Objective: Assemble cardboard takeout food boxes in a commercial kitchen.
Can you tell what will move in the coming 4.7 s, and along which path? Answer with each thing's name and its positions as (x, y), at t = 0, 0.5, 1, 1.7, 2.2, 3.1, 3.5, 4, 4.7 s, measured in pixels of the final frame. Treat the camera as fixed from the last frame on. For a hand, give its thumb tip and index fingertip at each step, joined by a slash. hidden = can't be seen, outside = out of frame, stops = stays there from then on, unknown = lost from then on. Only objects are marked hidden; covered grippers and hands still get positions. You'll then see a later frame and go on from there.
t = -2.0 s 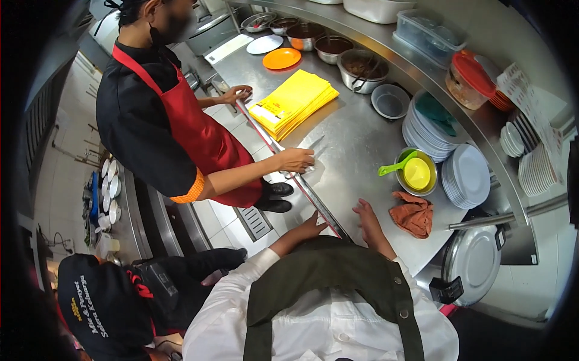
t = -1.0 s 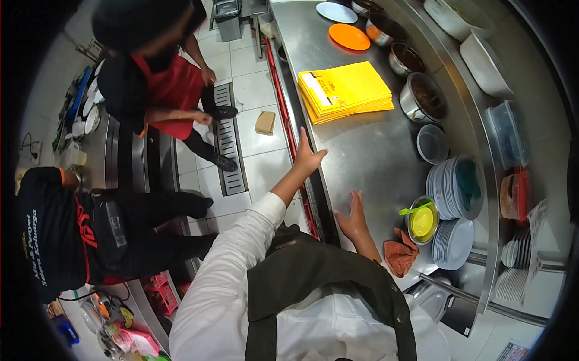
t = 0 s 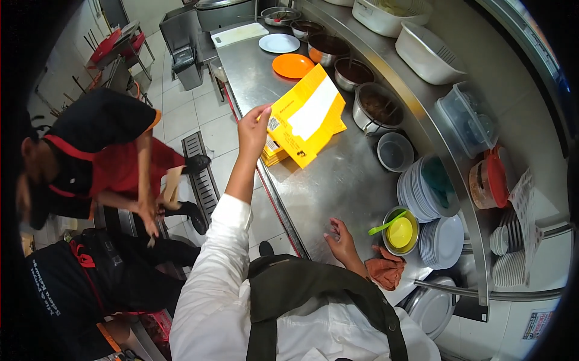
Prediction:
yellow flat cardboard takeout box: (307, 116) (324, 187) (321, 192) (319, 200) (305, 205) (318, 200) (326, 191) (317, 197) (320, 193)
left hand: (269, 109)/(272, 108) (260, 178)/(268, 178) (276, 200)/(265, 191) (248, 221)/(260, 186) (241, 222)/(253, 182) (259, 229)/(256, 202) (282, 229)/(264, 198) (259, 219)/(270, 214) (249, 213)/(267, 212)
right hand: (325, 235)/(333, 217) (373, 210)/(369, 194) (356, 216)/(364, 201) (357, 217)/(366, 203) (348, 216)/(354, 206) (330, 219)/(340, 203) (329, 224)/(338, 205) (337, 212)/(339, 198) (340, 213)/(339, 198)

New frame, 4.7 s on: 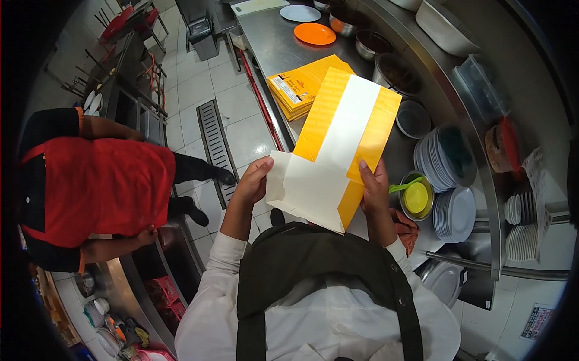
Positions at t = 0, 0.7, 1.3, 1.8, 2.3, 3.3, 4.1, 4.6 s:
yellow flat cardboard takeout box: (340, 148) (342, 147) (339, 144) (324, 145) (318, 154) (309, 151) (302, 167) (298, 159)
left hand: (270, 158)/(287, 160) (276, 159)/(292, 154) (290, 166)/(291, 144) (320, 138)/(295, 105) (300, 137)/(288, 118) (278, 134)/(262, 106) (285, 149)/(256, 117) (263, 173)/(281, 170)
right hand: (362, 161)/(361, 149) (363, 161)/(364, 149) (360, 162)/(360, 151) (340, 176)/(336, 164) (340, 175)/(337, 165) (338, 150)/(347, 123) (318, 143)/(328, 127) (326, 128)/(341, 110)

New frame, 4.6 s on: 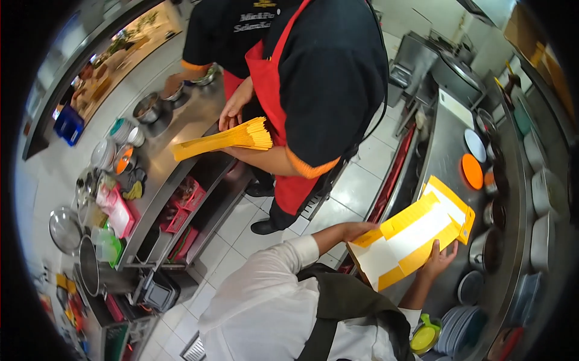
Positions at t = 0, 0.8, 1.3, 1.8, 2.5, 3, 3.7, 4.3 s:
yellow flat cardboard takeout box: (405, 241) (355, 218) (345, 184) (286, 207) (380, 278) (392, 280) (368, 192) (335, 95)
left hand: (380, 226)/(388, 236) (323, 233)/(327, 226) (121, 237)/(98, 236) (231, 233)/(215, 204) (396, 248)/(389, 227) (405, 245)/(405, 230) (359, 157)/(350, 159) (284, 71)/(262, 57)
right hand: (438, 241)/(453, 239) (384, 226)/(392, 206) (372, 194)/(384, 172) (321, 210)/(329, 190) (395, 280)/(430, 279) (419, 274)/(438, 268) (379, 170)/(390, 165) (345, 80)/(348, 77)

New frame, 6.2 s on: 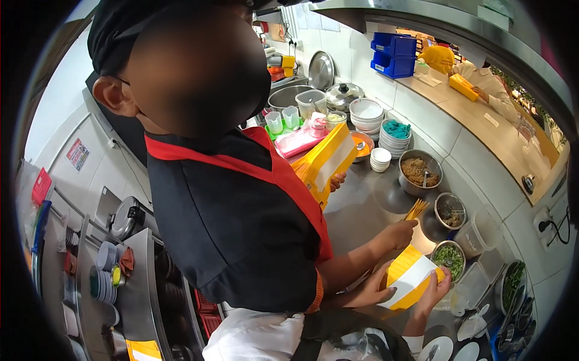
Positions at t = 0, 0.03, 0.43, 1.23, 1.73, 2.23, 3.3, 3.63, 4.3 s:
yellow flat cardboard takeout box: (409, 279) (409, 279) (415, 282) (428, 284) (421, 277) (422, 280) stops
left hand: (393, 278)/(394, 253) (393, 279)/(395, 254) (395, 292)/(400, 274) (398, 295)/(395, 282) (393, 286)/(386, 277) (393, 289)/(384, 283) (396, 287)/(389, 280) (395, 288)/(386, 282) (393, 288)/(386, 286)
right hand: (435, 272)/(440, 268) (435, 272)/(440, 268) (450, 278)/(455, 274) (468, 277)/(472, 273) (456, 274)/(470, 265) (456, 276)/(468, 269) (456, 277)/(468, 270) (457, 280)/(470, 272) (430, 287)/(441, 275)

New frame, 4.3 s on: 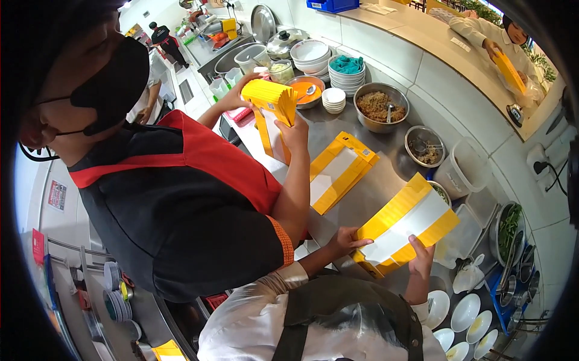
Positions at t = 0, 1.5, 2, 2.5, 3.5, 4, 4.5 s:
yellow flat cardboard takeout box: (404, 227) (373, 241) (433, 214) (451, 209) (379, 244) (367, 250) (372, 245)
left hand: (370, 241)/(362, 239) (345, 139)/(362, 150) (352, 219)/(395, 214) (381, 286)/(413, 254) (347, 233)/(347, 221) (378, 254)/(370, 229) (346, 219)/(345, 199)
right hand: (411, 238)/(422, 222) (398, 246)/(389, 240) (447, 208)/(442, 195) (425, 205)/(410, 198) (417, 252)/(412, 245) (376, 261)/(379, 253) (391, 261)/(392, 252)

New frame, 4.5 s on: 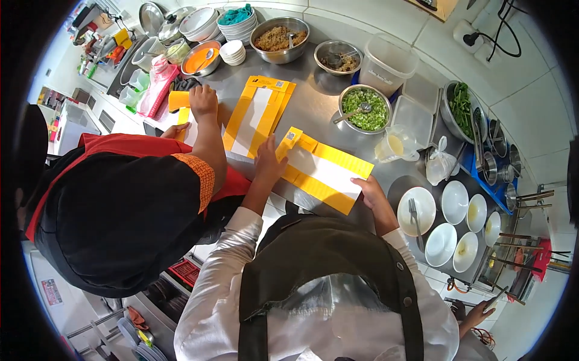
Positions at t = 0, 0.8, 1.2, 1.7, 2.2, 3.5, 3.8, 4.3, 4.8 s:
yellow flat cardboard takeout box: (324, 171) (312, 169) (301, 164) (323, 181) (313, 177) (317, 171) (320, 174) (328, 173) (328, 173)
left hand: (285, 156)/(276, 137) (317, 183)/(319, 168) (319, 182)/(319, 162) (326, 180)/(329, 165) (322, 177)/(328, 174) (291, 189)/(296, 182) (297, 193)/(291, 187) (326, 168)/(325, 150) (327, 170)/(325, 153)
right hand: (351, 178)/(348, 170) (344, 155)/(323, 152) (321, 147)/(321, 149) (362, 179)/(361, 171) (341, 192)/(337, 181) (336, 197)/(335, 188) (334, 200)/(341, 191) (334, 190)/(343, 177) (326, 173)/(331, 165)

